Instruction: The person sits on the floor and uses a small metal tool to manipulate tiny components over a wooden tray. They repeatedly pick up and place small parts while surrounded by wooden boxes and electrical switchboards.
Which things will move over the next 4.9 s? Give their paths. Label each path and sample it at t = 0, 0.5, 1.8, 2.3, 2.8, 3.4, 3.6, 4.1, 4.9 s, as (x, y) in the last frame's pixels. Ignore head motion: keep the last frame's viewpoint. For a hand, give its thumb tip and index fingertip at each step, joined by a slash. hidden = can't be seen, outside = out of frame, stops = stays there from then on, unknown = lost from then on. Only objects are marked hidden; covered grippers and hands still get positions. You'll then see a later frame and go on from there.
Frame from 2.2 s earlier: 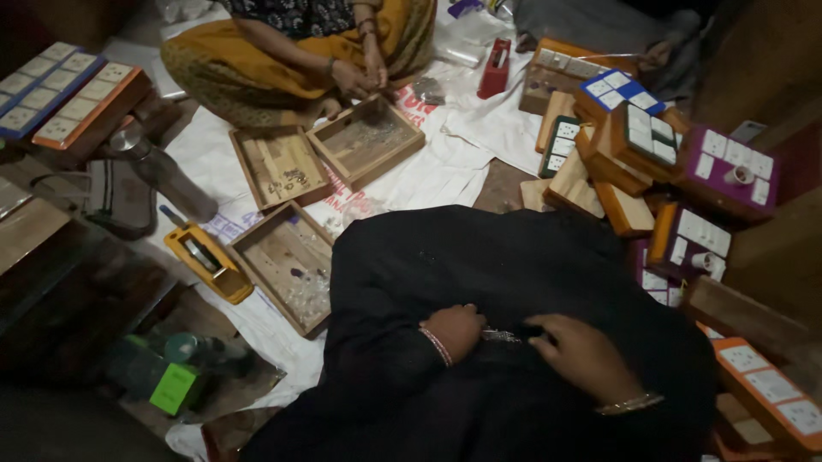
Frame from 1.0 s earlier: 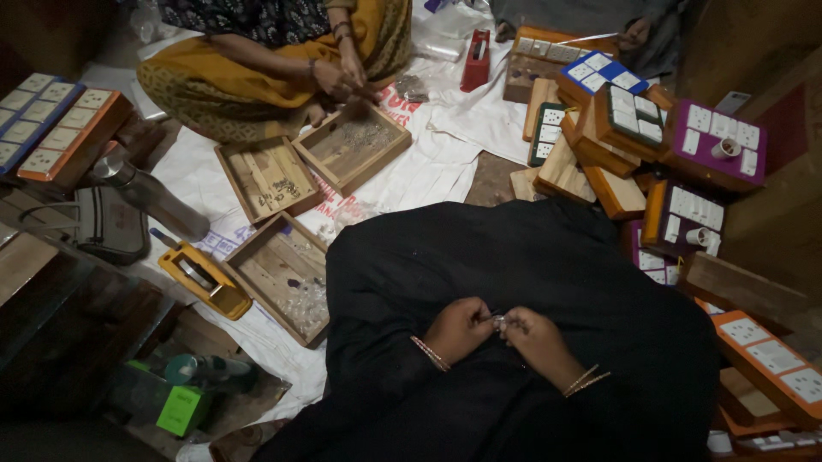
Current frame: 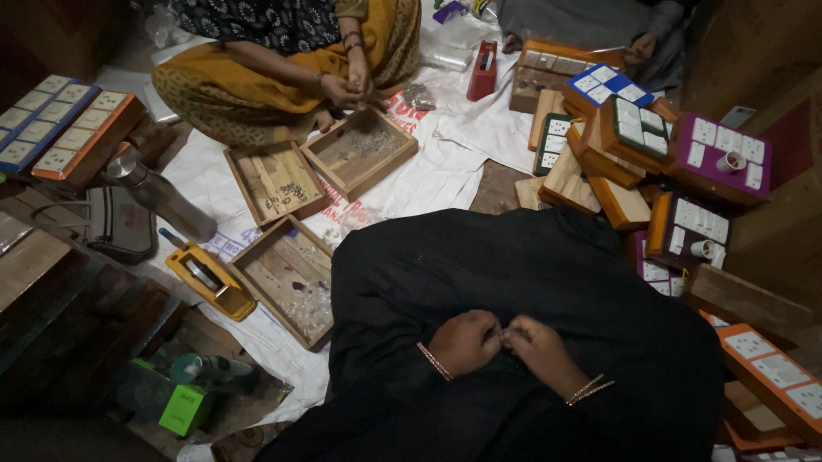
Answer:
thin metal tool: hidden hidden (501, 314) (505, 306) (502, 307) (497, 301) (495, 302) (496, 282) (495, 282)
bunch of tiny shiny parts: (502, 335) (503, 335) (495, 315) (500, 313) (499, 311) (488, 306) (489, 304) (493, 299) (498, 290)
left hand: (497, 338)/(494, 332) (498, 339)/(492, 333) (495, 315)/(489, 312) (490, 319)/(497, 302) (490, 317)/(495, 305) (486, 312)/(481, 305) (481, 317)/(476, 309) (493, 306)/(483, 292) (498, 301)/(487, 302)
right hand: (508, 335)/(504, 340) (507, 338)/(503, 334) (507, 319)/(500, 318) (518, 303)/(510, 304) (515, 304)/(506, 302) (495, 307)/(495, 294) (494, 306)/(488, 311) (496, 319)/(498, 322) (503, 305)/(499, 307)

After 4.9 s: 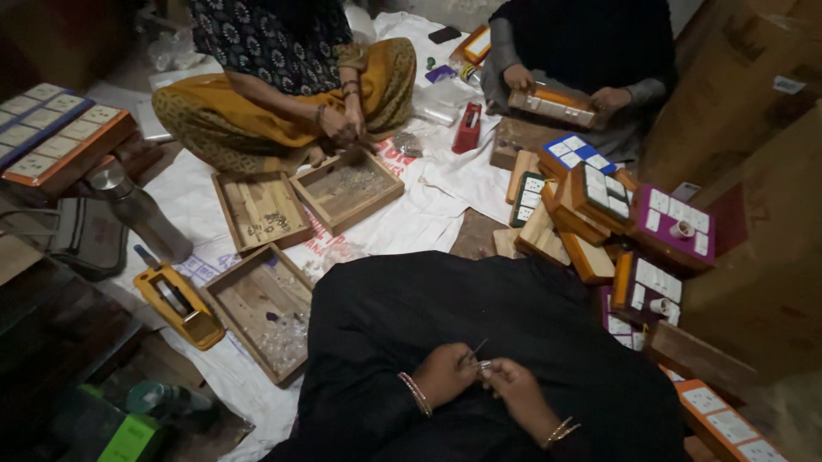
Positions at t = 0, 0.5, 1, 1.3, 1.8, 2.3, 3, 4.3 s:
thin metal tool: (477, 349) (476, 357) (472, 354) (479, 357) (464, 357) (452, 356) (435, 383) (464, 386)
bunch of tiny shiny parts: (484, 367) (477, 374) (476, 374) (473, 378) (469, 383) (454, 416) stops
left hand: (480, 369)/(468, 370) (466, 373)/(458, 364) (465, 371)/(464, 365) (471, 375)/(465, 369) (461, 371)/(457, 371) (448, 374)/(449, 372) (426, 407)/(426, 402) (458, 414)/(455, 406)
right hand: (484, 372)/(480, 373) (478, 381)/(482, 387) (480, 375)/(478, 376) (485, 376)/(485, 374) (473, 382)/(472, 377) (488, 375)/(487, 370) (503, 327)/(509, 323) (505, 360)/(517, 356)

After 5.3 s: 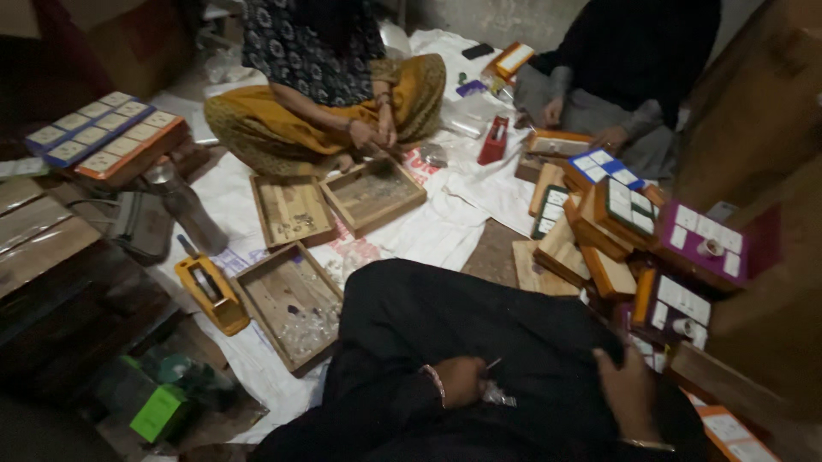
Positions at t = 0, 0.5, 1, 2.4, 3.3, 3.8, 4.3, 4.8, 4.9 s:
thin metal tool: (491, 366) (506, 365) (495, 367) (492, 366) (492, 385) (492, 362) stops

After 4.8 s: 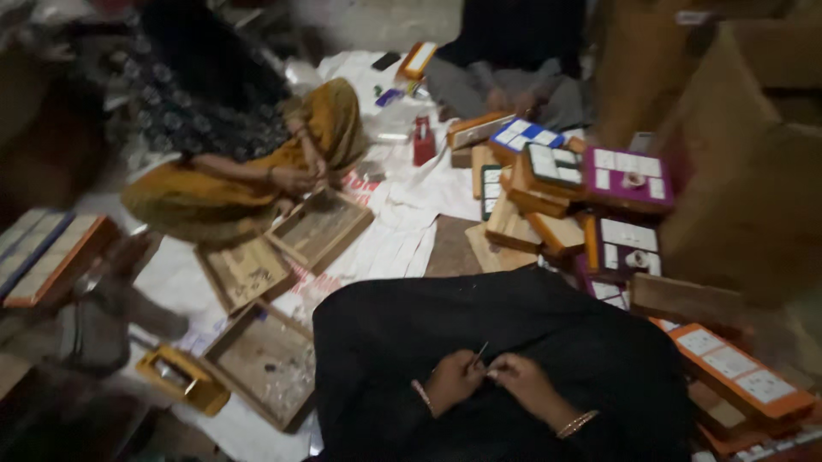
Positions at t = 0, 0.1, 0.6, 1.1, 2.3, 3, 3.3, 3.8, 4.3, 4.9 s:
thin metal tool: (480, 353) (485, 352) (501, 347) (491, 347) hidden (489, 359) (489, 359) (501, 356) (510, 341) (505, 343)
bunch of tiny shiny parts: (491, 373) (495, 373) (508, 373) hidden hidden hidden hidden hidden (514, 363) (509, 363)
left hand: (485, 367)/(481, 366) (490, 370)/(485, 366) (502, 365)/(496, 364) (491, 363)/(487, 368) (488, 378)/(489, 368) (480, 366)/(473, 367) (473, 372)/(467, 370) (497, 373)/(489, 371) (511, 365)/(506, 363) (505, 364)/(502, 361)
right hand: (486, 368)/(483, 366) (492, 367)/(489, 365) (503, 363)/(499, 363) (537, 335)/(528, 338) (494, 354)/(491, 355) (487, 362)/(487, 367) (480, 383)/(482, 386) (495, 380)/(500, 376) (507, 366)/(505, 362) (508, 362)/(502, 362)

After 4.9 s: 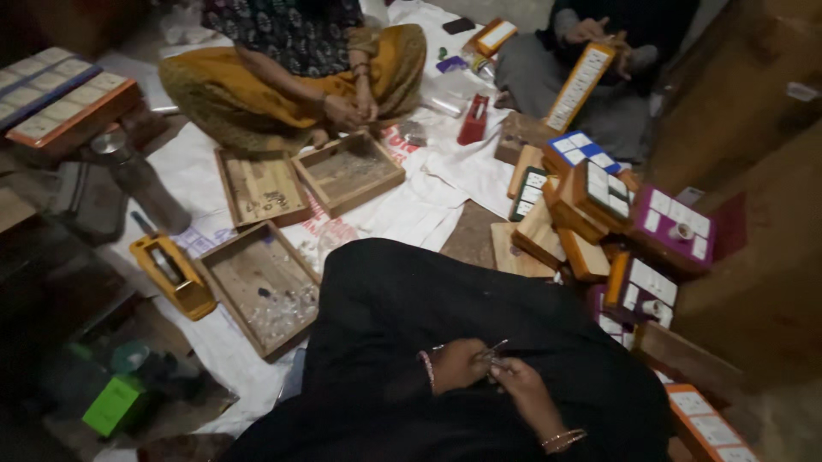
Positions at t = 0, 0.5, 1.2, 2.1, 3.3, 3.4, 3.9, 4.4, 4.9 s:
thin metal tool: (496, 346) (482, 342) (494, 355) (493, 366) (458, 330) (454, 330) (434, 360) (465, 352) (467, 355)
bunch of tiny shiny parts: (493, 367) (485, 373) hidden hidden (464, 381) (461, 381) (444, 381) (467, 373) (470, 375)
left hand: (490, 366)/(487, 362) (470, 358)/(467, 351) (487, 374)/(486, 363) (481, 389)/(479, 376) (456, 343)/(457, 347) (454, 343)/(452, 340) (419, 365)/(417, 361) (466, 370)/(463, 372) (469, 378)/(461, 375)
right hand: (492, 365)/(485, 363) (492, 372)/(490, 371) (486, 369)/(478, 363) (795, 401)/(808, 383) (423, 427)/(401, 402) (477, 364)/(452, 356) (467, 386)/(465, 374) (470, 378)/(464, 370) (473, 379)/(469, 376)

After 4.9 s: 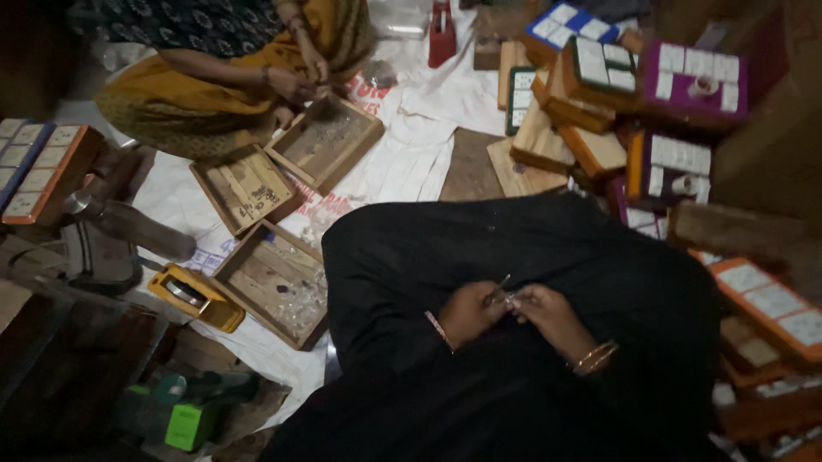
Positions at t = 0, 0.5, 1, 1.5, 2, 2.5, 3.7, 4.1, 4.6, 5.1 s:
thin metal tool: (502, 282) (513, 267) (511, 278) (510, 290) (514, 295) hidden (506, 301) (508, 294) (509, 294) (471, 273)
bunch of tiny shiny parts: (510, 300) (523, 290) (523, 292) (523, 294) (523, 296) hidden (508, 311) (510, 302) (510, 305) (490, 310)
left hand: (509, 304)/(502, 303) (512, 290)/(509, 284) (516, 310)/(520, 302) (504, 305)/(501, 301) (506, 307)/(507, 301) (501, 311)/(498, 309) (498, 307)/(489, 308) (501, 300)/(493, 299) (501, 302)/(491, 299) (479, 297)/(472, 291)
right hand: (517, 303)/(512, 300) (525, 277)/(519, 286) (524, 302)/(522, 296) (518, 302)/(513, 307) (533, 286)/(522, 291) (510, 302)/(507, 303) (510, 313)/(511, 318) (509, 304)/(504, 302) (513, 314)/(518, 317) (503, 343)/(507, 343)

